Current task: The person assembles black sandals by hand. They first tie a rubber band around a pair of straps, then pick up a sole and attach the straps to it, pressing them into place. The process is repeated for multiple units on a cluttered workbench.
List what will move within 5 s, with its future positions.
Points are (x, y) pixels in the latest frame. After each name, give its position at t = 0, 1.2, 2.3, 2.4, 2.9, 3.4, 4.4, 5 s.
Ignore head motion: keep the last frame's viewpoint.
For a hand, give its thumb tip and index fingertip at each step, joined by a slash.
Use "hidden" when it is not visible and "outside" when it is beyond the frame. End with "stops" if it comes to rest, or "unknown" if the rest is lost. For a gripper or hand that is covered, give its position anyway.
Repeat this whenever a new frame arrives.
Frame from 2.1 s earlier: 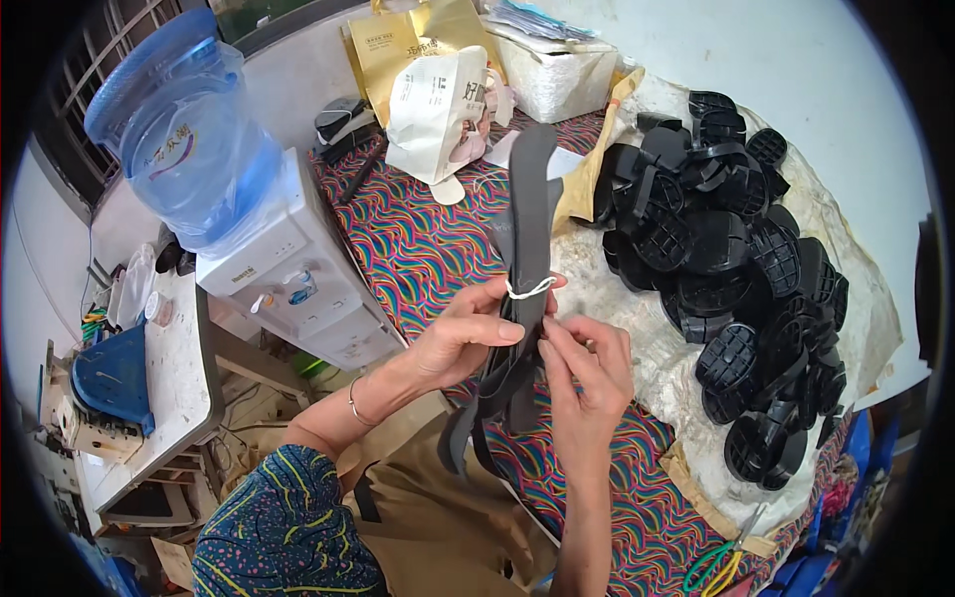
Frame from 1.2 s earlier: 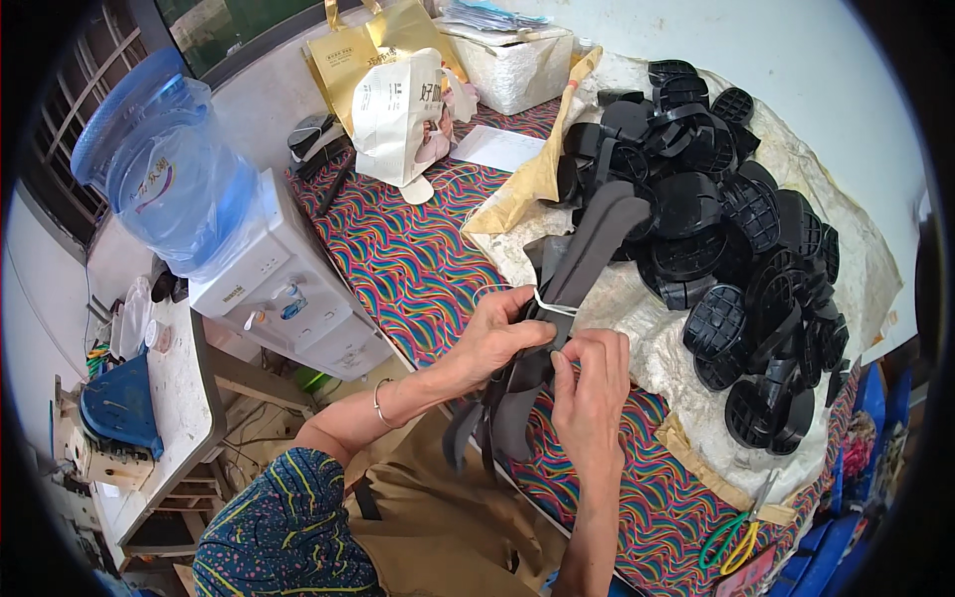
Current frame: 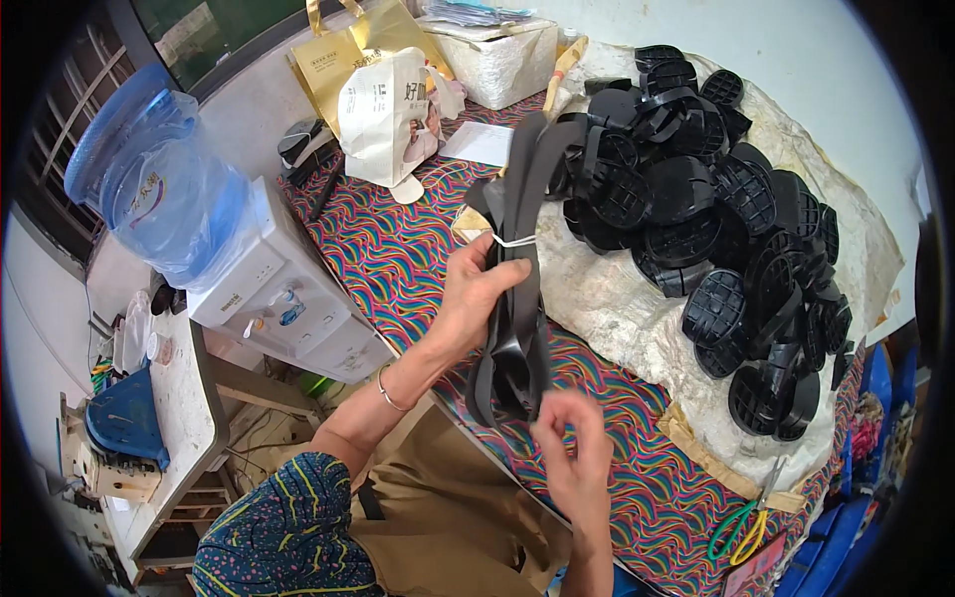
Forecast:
bundle of black straps tied with a white band: (516, 269) (595, 367) (569, 381) (547, 371) (372, 175) (394, 218) stops
curved black strap: hidden hidden hidden hidden hidden hidden (560, 463) (615, 410)
left hand: (530, 270)/(531, 254) (564, 395)/(614, 335) (584, 368)/(600, 350) (565, 342)/(581, 328) (373, 149)/(379, 129) (539, 320)/(560, 277) (490, 474)/(498, 466) (587, 358)/(610, 321)
right hand: (533, 430)/(545, 400) (583, 403)/(615, 359) (579, 430)/(598, 404) (567, 448)/(587, 419) (629, 533)/(623, 525) (665, 509)/(669, 486) (738, 385)/(742, 359) (588, 368)/(615, 323)

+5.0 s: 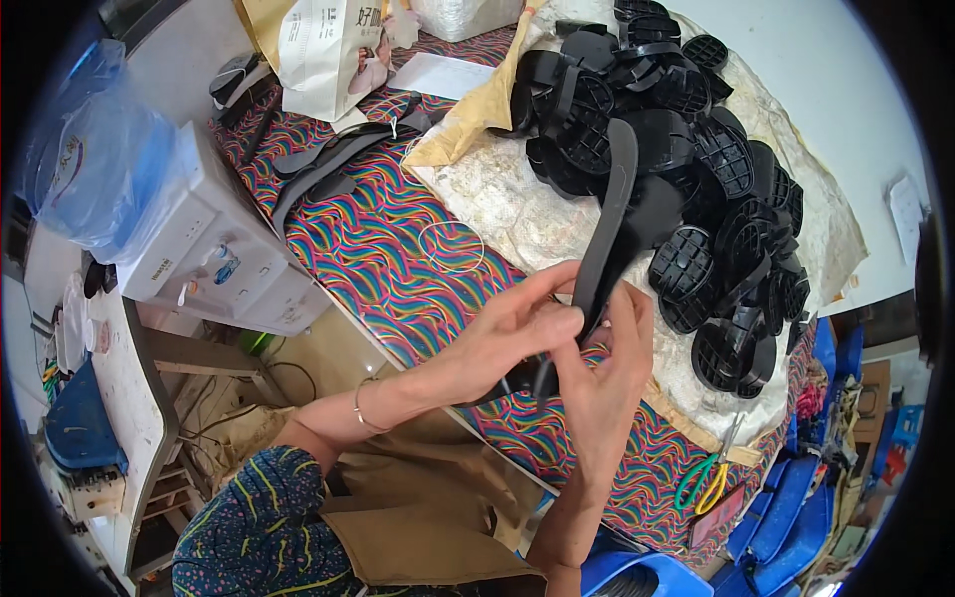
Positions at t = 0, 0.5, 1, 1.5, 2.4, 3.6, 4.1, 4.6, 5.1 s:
curved black strap: (590, 369) (625, 325) (564, 398) (564, 361) (564, 361) (574, 367) (390, 106) stops
thin white rubber band: (451, 246) (451, 246) (451, 246) (451, 246) (415, 205) hidden hidden hidden hidden
left hand: (570, 318)/(588, 276) (582, 340)/(597, 315) (380, 164)/(401, 148) (563, 419)/(565, 419) (406, 180)/(405, 175) (524, 344)/(541, 327) (412, 168)/(413, 133) (567, 341)/(581, 328) (572, 345)/(589, 334)
right hand: (567, 327)/(597, 279) (573, 356)/(588, 330) (652, 436)/(671, 411) (619, 400)/(603, 385) (618, 408)/(600, 406) (618, 444)/(593, 435) (586, 402)/(570, 392) (538, 380)/(582, 352) (556, 379)/(580, 363)

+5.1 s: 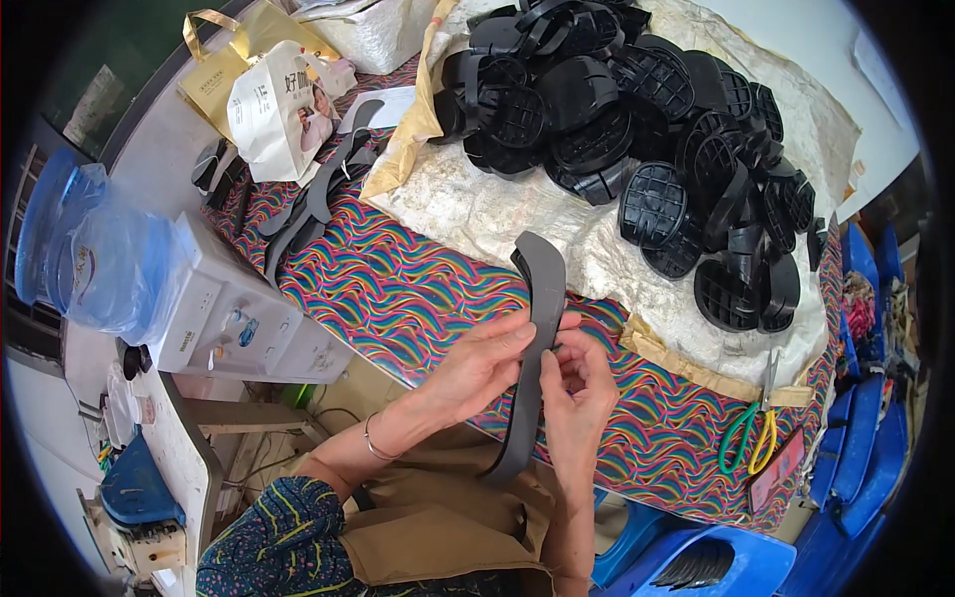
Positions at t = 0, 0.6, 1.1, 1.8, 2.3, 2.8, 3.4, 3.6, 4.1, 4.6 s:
curved black strap: (534, 358) (534, 356) (373, 252) (330, 210) stops
curved black strap: hidden (565, 361) (616, 375) (578, 361) (596, 388) (600, 388) (595, 405) (592, 406) (585, 411) (586, 413)
curved black strap: hidden (565, 361) (616, 375) (578, 361) (596, 388) (600, 388) (595, 405) (592, 406) (585, 411) (586, 413)
left hand: (531, 319)/(561, 306) (535, 332)/(555, 304) (380, 212)/(398, 209) (563, 360)/(579, 306) (589, 385)/(611, 354) (598, 390)/(617, 348) (591, 402)/(617, 381) stops
right hand: (537, 358)/(558, 337) (574, 360)/(572, 336) (622, 380)/(611, 362) (590, 367)/(609, 354) (605, 375)/(624, 361) (619, 382)/(618, 367) (622, 392)/(615, 386) (620, 391)/(613, 385) stops

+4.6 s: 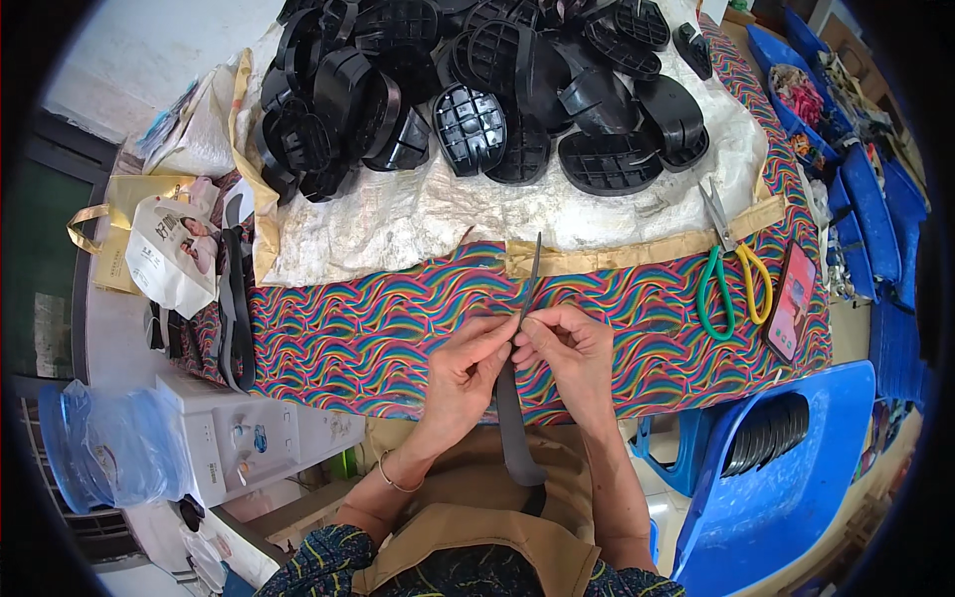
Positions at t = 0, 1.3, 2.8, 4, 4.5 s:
left hand: (507, 347)/(521, 317) (509, 340)/(518, 317) (513, 319)/(517, 321) (516, 321)/(522, 317) (505, 326)/(503, 321)

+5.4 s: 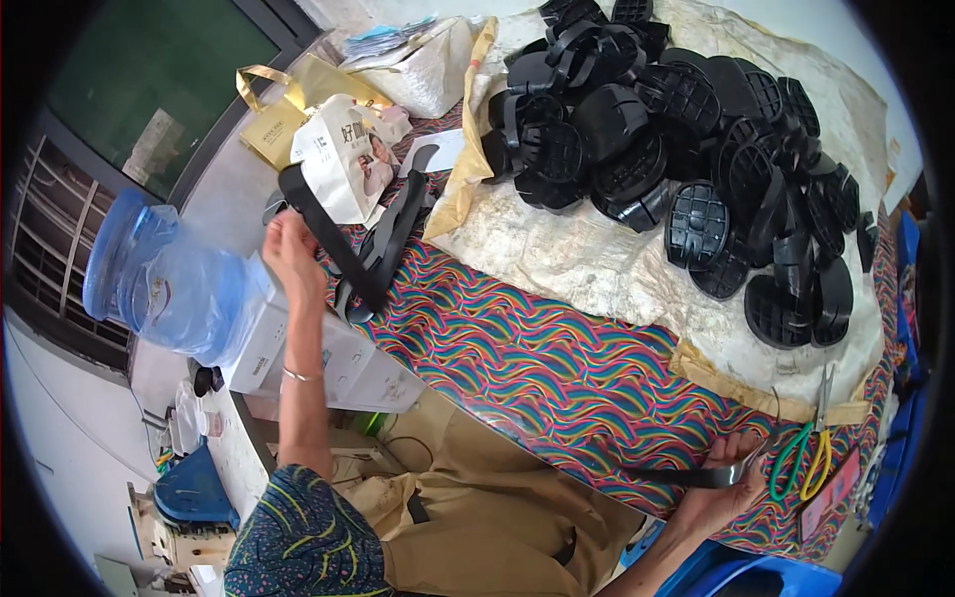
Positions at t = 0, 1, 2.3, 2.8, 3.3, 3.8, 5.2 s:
curved black strap: (321, 227) (378, 229) stops
curved black strap: (701, 478) hidden (680, 481) (704, 484) (702, 486) (708, 482) (668, 474)
black plastic heel block: (805, 273) (805, 273) (805, 273) (805, 273) (816, 254) (835, 231) (623, 418)
left hand: (289, 214)/(296, 219) outside (701, 456)/(705, 447) (786, 314)/(823, 282) (800, 271)/(826, 229) (843, 280)/(856, 260) (624, 392)/(643, 355)
right hand: (758, 455)/(755, 437) (727, 487)/(706, 486) (706, 464)/(709, 430) (748, 447)/(730, 438) (740, 447)/(722, 437) (743, 446)/(726, 436) (688, 437)/(678, 436)

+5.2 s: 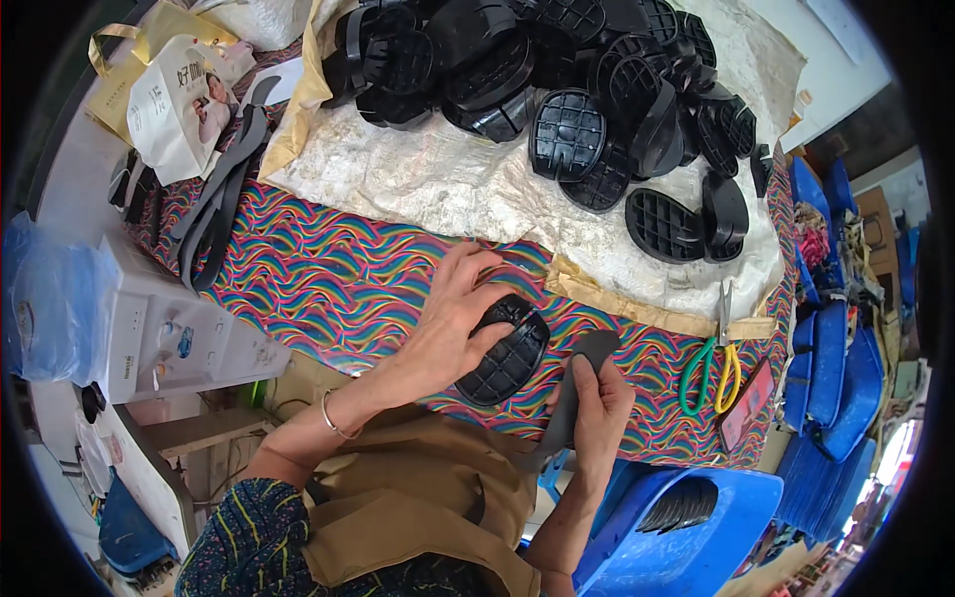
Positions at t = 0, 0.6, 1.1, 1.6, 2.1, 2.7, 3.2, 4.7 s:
black plastic heel block: (503, 351) (517, 384) (523, 379) (526, 378) (527, 374) (533, 364) (551, 356) (486, 419)
left hand: (498, 320)/(515, 277) (533, 364)/(542, 337) (534, 348)/(540, 341) (539, 348)/(543, 341) (536, 341)/(539, 341) (538, 330)/(538, 329) (549, 323)/(548, 322) (495, 416)/(525, 351)
right hand: (581, 362)/(569, 361) (583, 361)/(568, 362) (571, 364)/(563, 367) (571, 367)/(566, 359) (571, 367)/(573, 336) (569, 382)/(567, 356) (568, 403)/(560, 389) (556, 408)/(548, 380)

